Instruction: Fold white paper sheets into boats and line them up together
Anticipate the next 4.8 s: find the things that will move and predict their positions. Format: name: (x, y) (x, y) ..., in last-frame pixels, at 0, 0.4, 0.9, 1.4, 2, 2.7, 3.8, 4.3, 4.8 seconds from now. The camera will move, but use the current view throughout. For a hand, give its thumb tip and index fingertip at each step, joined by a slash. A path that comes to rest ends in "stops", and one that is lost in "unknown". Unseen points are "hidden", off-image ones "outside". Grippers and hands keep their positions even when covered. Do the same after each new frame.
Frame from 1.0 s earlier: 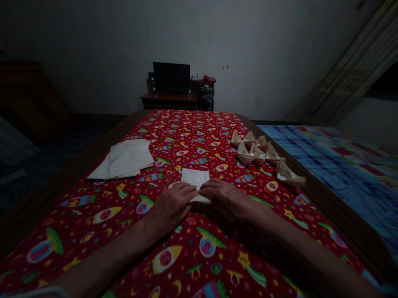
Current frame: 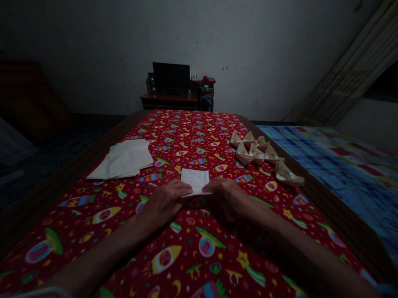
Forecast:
left hand: (186, 196)/(196, 195) (186, 178)/(181, 185) (185, 175)/(180, 180) (195, 182)/(199, 176) (201, 201)/(202, 183) (187, 185)/(188, 188) (191, 203)/(193, 205) (192, 196)/(186, 204) (194, 194)/(185, 200)
right hand: (214, 196)/(207, 200) (209, 180)/(208, 186) (208, 176)/(211, 183) (208, 175)/(211, 181) (205, 194)/(200, 182) (213, 180)/(215, 184) (206, 204)/(206, 204) (210, 198)/(209, 200) (209, 199)/(211, 202)

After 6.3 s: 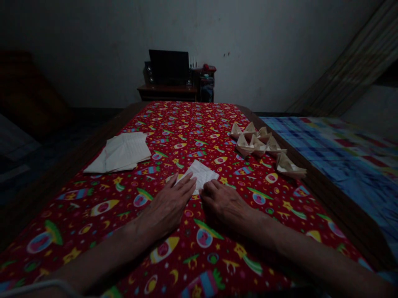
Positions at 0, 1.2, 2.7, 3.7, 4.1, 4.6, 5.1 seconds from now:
left hand: (183, 204)/(197, 188) (188, 191)/(199, 187) (185, 206)/(201, 199) (194, 182)/(197, 177) (195, 184)/(197, 186) (199, 215)/(201, 193) (198, 211)/(201, 192)
right hand: (208, 200)/(205, 200) (215, 186)/(213, 172) (206, 182)/(207, 186) stops

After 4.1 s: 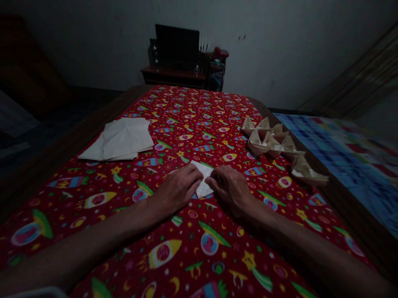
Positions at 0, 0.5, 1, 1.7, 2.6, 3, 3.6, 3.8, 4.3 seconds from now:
left hand: (201, 182)/(203, 184) (204, 216)/(207, 192) (203, 211)/(207, 191) (200, 174)/(199, 174) (200, 185)/(206, 184) (194, 203)/(211, 194) (193, 208)/(209, 196) (197, 203)/(210, 195) (198, 177)/(197, 174)
right hand: (209, 180)/(213, 181) (209, 180)/(213, 181) (212, 179)/(215, 182) (212, 179)/(215, 181) (213, 180)/(216, 179) (213, 187)/(211, 188) (221, 209)/(212, 193) (218, 208)/(209, 196) (212, 192)/(211, 196)

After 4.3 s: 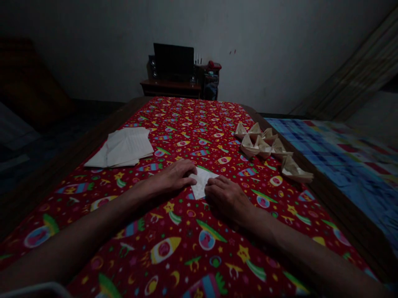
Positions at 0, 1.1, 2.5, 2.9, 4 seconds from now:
left hand: (195, 180)/(195, 177) (197, 177)/(193, 179) (186, 211)/(200, 199) (193, 216)/(207, 200) (199, 181)/(204, 169)
right hand: (208, 192)/(208, 197) (208, 192)/(208, 197) (207, 191)/(205, 192) (209, 191)/(205, 192) (209, 190)/(213, 181)

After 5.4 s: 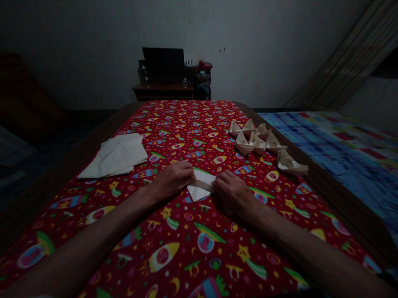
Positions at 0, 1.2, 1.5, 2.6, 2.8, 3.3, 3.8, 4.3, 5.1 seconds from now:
left hand: (195, 177)/(193, 181) (186, 185)/(192, 182) (193, 182)/(198, 167) (185, 194)/(186, 196) (187, 188)/(183, 195) (184, 184)/(176, 189) (196, 202)/(210, 190) (191, 211)/(200, 190) (182, 180)/(189, 174)
right hand: (216, 185)/(215, 190) (215, 191)/(217, 193) (218, 190)/(217, 175) (217, 191)/(216, 192) (217, 190)/(219, 193) (216, 183)/(219, 186) (215, 184)/(218, 185) (217, 198)/(207, 191) (204, 198)/(204, 192)

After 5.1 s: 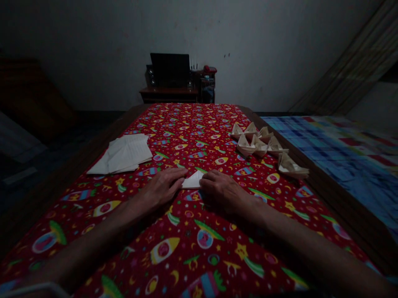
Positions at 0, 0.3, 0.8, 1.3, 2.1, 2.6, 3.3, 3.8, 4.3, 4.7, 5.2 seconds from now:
white lined paper sheet: (195, 180) (195, 179) (193, 174) (190, 179) (194, 194) (194, 195) (195, 195) (194, 195) (195, 196) stops
right hand: (205, 197)/(204, 191) (204, 188)/(200, 185) (205, 180)/(205, 182) (198, 185)/(198, 181) (205, 191)/(202, 187) (204, 196)/(199, 190) (204, 201)/(201, 200) (203, 201)/(201, 201) (204, 191)/(206, 195) stops

